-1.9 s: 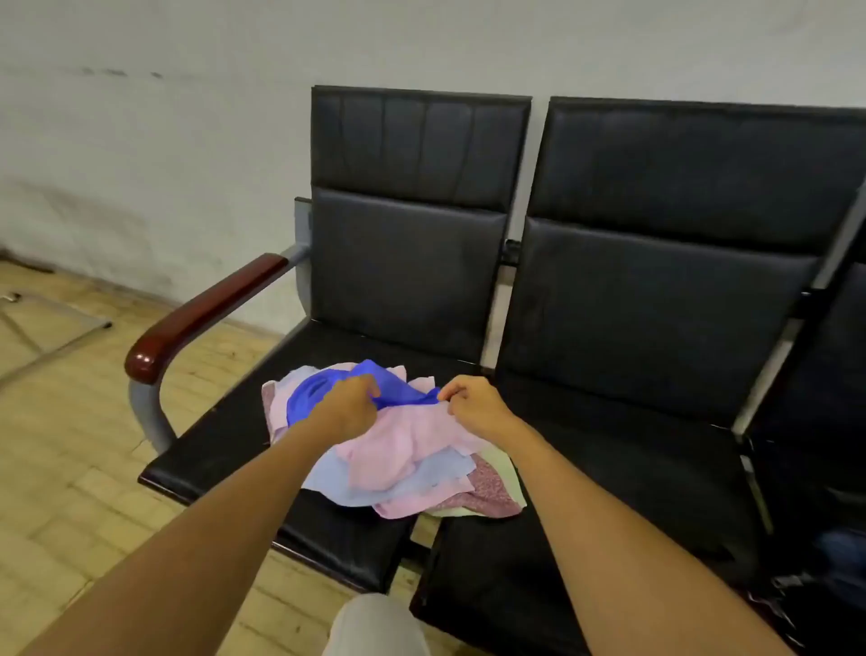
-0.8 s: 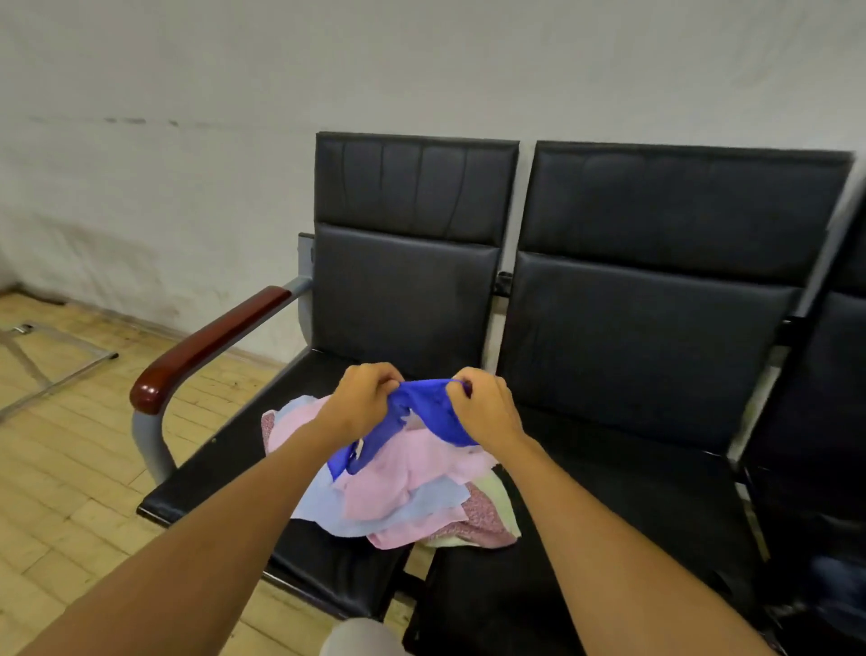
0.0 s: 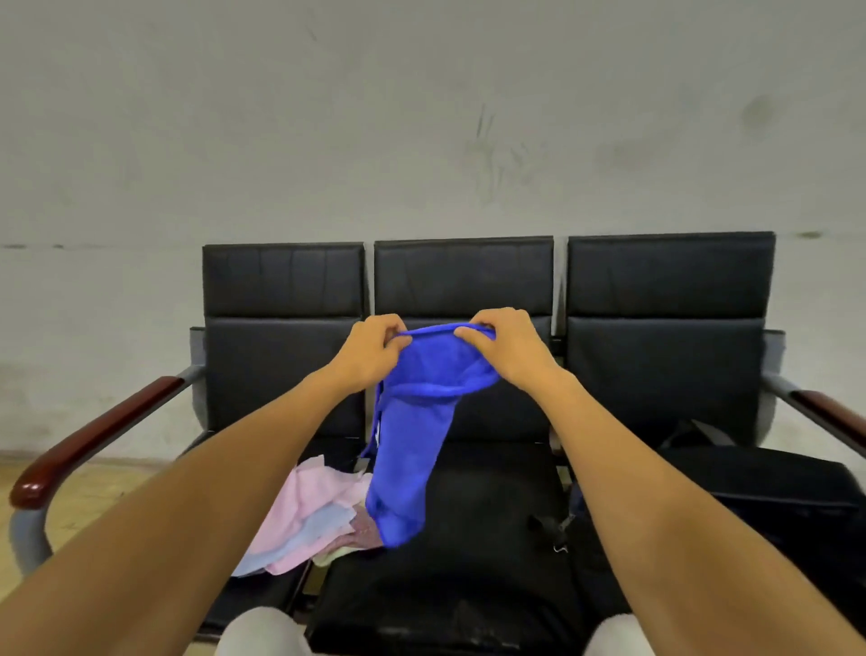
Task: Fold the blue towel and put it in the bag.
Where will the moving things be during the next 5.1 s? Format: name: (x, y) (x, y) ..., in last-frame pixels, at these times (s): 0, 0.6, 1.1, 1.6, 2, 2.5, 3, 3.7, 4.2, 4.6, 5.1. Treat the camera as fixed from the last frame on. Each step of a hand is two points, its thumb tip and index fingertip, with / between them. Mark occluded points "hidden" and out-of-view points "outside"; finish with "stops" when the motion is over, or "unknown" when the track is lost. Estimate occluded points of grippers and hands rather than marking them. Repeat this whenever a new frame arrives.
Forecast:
blue towel: (419, 419) (444, 435) (448, 447) (448, 374) (453, 453) (448, 532) (443, 545) (443, 529) stops
left hand: (406, 336)/(405, 347) (363, 349)/(366, 355) (346, 383)/(350, 383) (366, 344)/(369, 339) (375, 465)/(378, 472) (365, 594)/(363, 587) (361, 589)/(359, 588) (377, 501)/(381, 502) (377, 478)/(377, 481) (379, 484)/(378, 485) (386, 487)/(388, 491)
right hand: (459, 327)/(465, 340) (523, 313)/(524, 325) (534, 360)/(534, 360) (535, 346)/(531, 342) (523, 478)/(529, 484) (532, 595)/(535, 601) (531, 601)/(536, 596) (518, 508)/(518, 510) (517, 487)/(518, 490) (515, 491)/(513, 491) (510, 488)/(509, 491)

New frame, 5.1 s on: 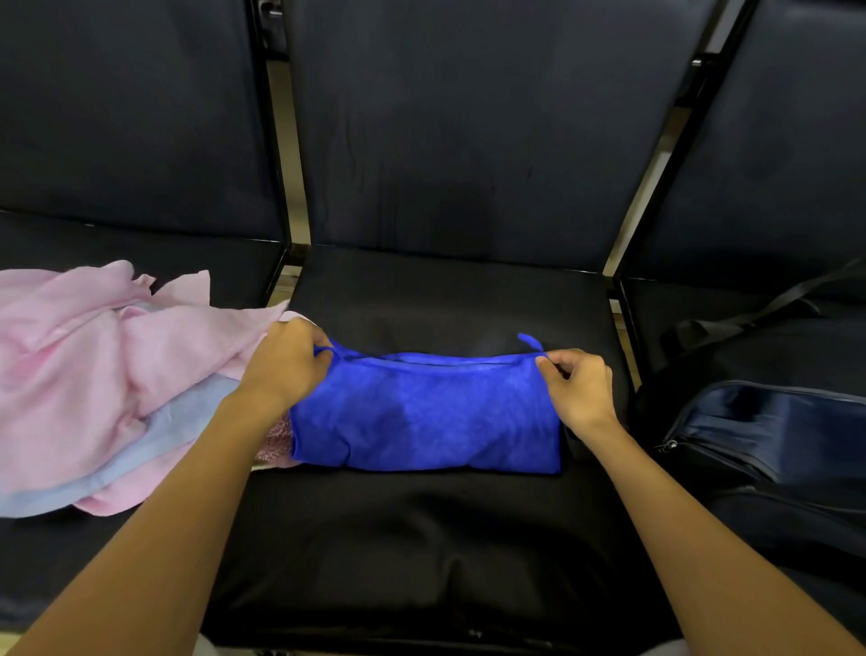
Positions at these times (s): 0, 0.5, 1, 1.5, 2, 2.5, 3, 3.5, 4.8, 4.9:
blue towel: (430, 411) (433, 380) (441, 341) (439, 353) (444, 445) (455, 412) (463, 410) (455, 385) (452, 436) (456, 448)
left hand: (321, 348)/(326, 353) (316, 321)/(307, 319) (292, 293)/(279, 273) (222, 243)/(237, 252) (211, 311)/(227, 337) (219, 276)/(234, 314) (257, 257)/(271, 299) (224, 263)/(235, 298) (324, 272)/(345, 304) (355, 284)/(371, 316)
right hand: (544, 358)/(540, 359) (560, 332)/(565, 327) (608, 311)/(607, 305) (661, 298)/(652, 300) (689, 352)/(657, 394) (689, 340)/(659, 372) (676, 324)/(642, 347) (658, 324)/(616, 345) (581, 313)/(562, 344) (559, 318)/(548, 351)

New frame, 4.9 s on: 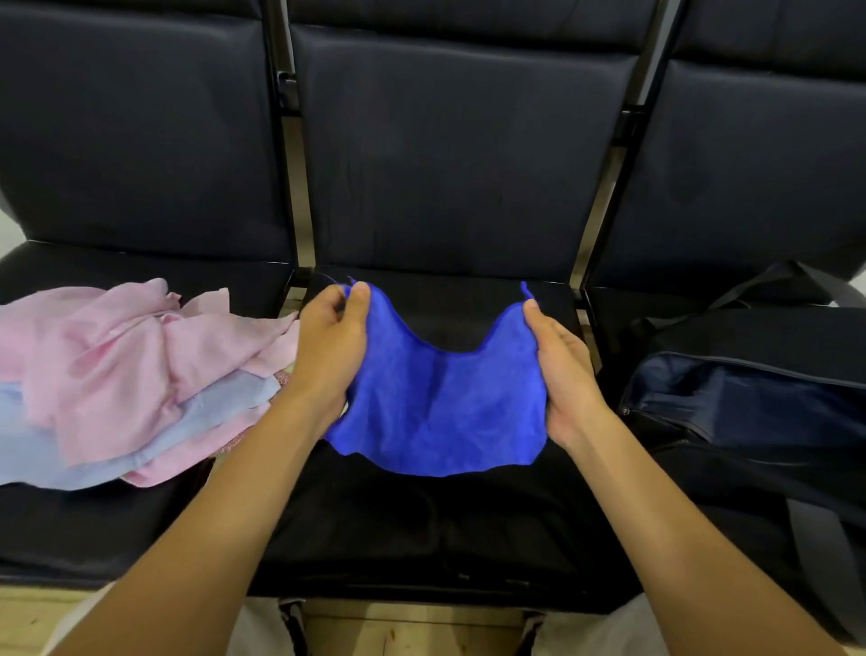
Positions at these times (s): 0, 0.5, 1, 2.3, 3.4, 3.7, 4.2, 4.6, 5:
blue towel: (441, 406) (463, 403) (462, 411) (416, 396) (411, 398) (407, 381) (408, 375) (416, 367) (422, 367)
left hand: (360, 280)/(372, 306) (440, 327)/(443, 336) (440, 321)/(451, 342) (416, 350)/(422, 334) (425, 351)/(434, 338) (401, 325)/(407, 315) (386, 323)/(391, 312) stops
right hand: (517, 303)/(509, 328) (459, 339)/(450, 330) (451, 350)/(440, 334) (461, 363)/(450, 352) (445, 383)/(443, 379) (462, 384)/(473, 400) (474, 377)/(475, 386) (478, 377)/(479, 355) (482, 371)/(485, 347)

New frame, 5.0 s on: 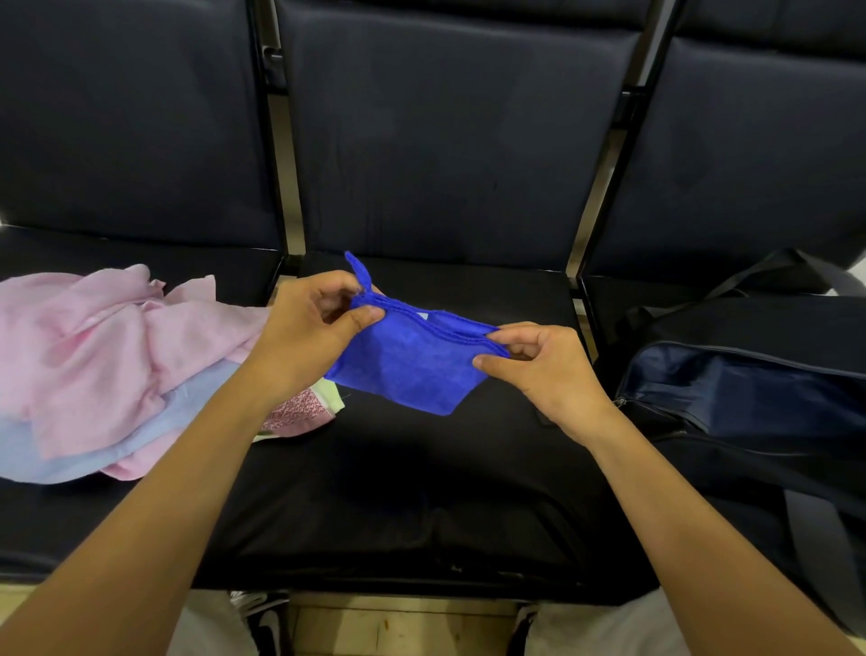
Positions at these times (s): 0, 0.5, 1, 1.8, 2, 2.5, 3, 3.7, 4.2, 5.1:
blue towel: (414, 357) (420, 359) (425, 349) (450, 373) (455, 378) (451, 366) (454, 365) (462, 355) (467, 355) (458, 408)
left hand: (377, 310)/(378, 296) (380, 323)/(383, 307) (376, 290)/(384, 289) (408, 330)/(413, 306) (408, 347)/(421, 332) (408, 363)/(410, 325) (412, 341)/(409, 331) (411, 306)/(407, 312) (411, 319)/(408, 315) (454, 365)/(448, 361)
right hand: (477, 361)/(480, 336) (480, 364)/(488, 349) (496, 320)/(489, 320) (495, 332)/(491, 334) (512, 331)/(523, 310) (493, 371)/(497, 324) (498, 347)/(505, 356) (520, 318)/(508, 325) (524, 321)/(518, 320) (476, 369)/(463, 353)

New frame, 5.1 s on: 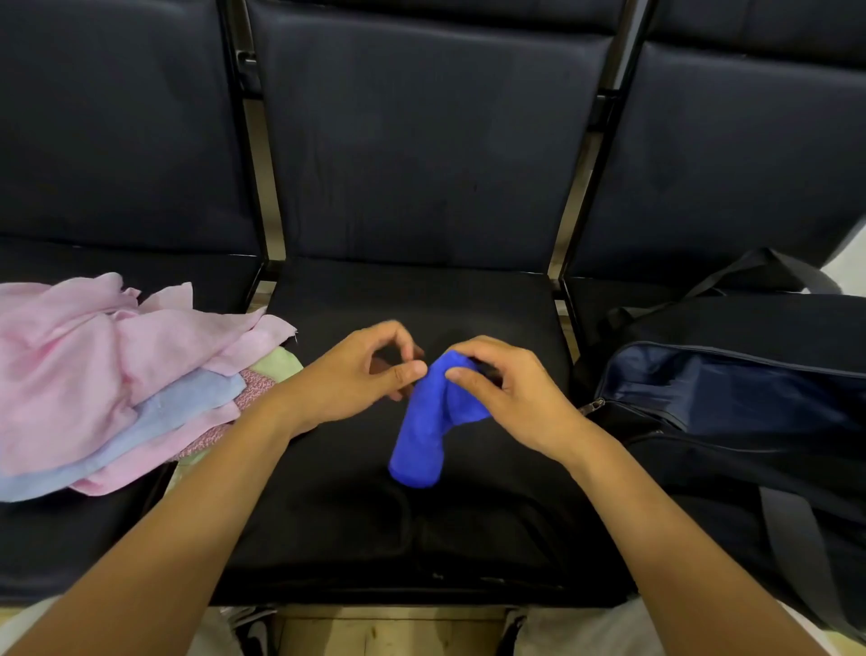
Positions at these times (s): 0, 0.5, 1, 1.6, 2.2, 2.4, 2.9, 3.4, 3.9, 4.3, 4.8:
blue towel: (433, 413) (445, 423) (439, 384) (437, 384) (447, 388) (443, 392) (492, 385) (604, 391) (784, 429) (745, 413) (746, 421)
left hand: (427, 369)/(422, 366) (438, 388)/(461, 354) (428, 360)/(439, 333) (424, 364)/(407, 363) (393, 325)/(392, 322) (391, 346)/(399, 346) (433, 359)/(453, 348) (576, 396)/(580, 346) (761, 419)/(753, 395) (747, 426)/(727, 369) (745, 465)/(698, 388)
right hand: (451, 373)/(439, 357) (442, 378)/(434, 348) (457, 364)/(463, 352) (474, 341)/(474, 316) (506, 326)/(527, 330) (496, 336)/(500, 348) (561, 325)/(543, 322) (675, 374)/(666, 354) (823, 415)/(814, 414) (795, 422)/(784, 376) (833, 450)/(812, 423)

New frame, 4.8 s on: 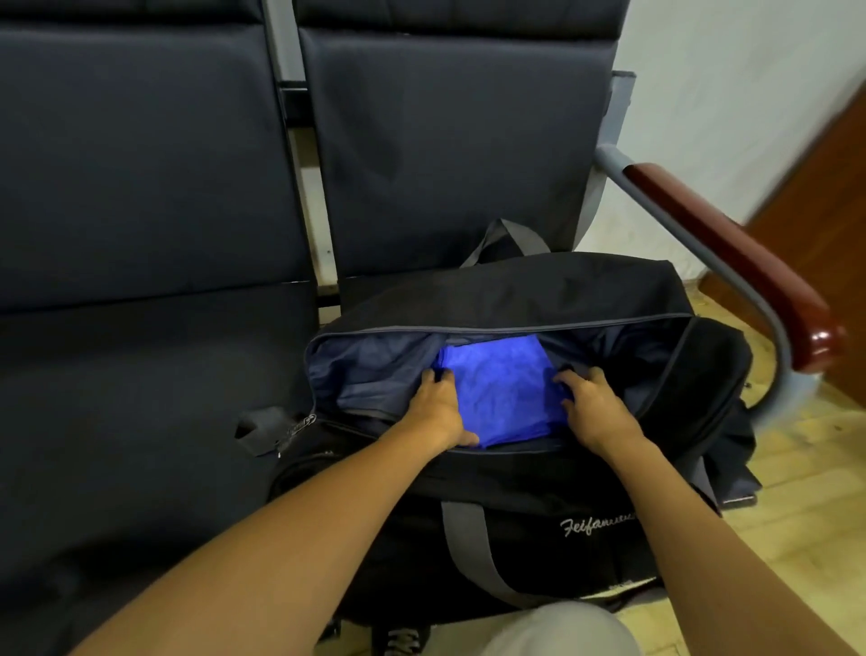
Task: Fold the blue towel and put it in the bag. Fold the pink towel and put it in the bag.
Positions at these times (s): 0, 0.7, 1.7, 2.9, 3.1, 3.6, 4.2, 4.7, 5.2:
blue towel: (503, 391) (480, 391) stops
left hand: (478, 440)/(444, 370) (90, 409)/(103, 423) outside outside outside outside outside outside unknown
right hand: (567, 402)/(554, 380) (215, 367)/(234, 391) outside outside outside (130, 362)/(126, 361) (14, 392)/(49, 383) outside unknown

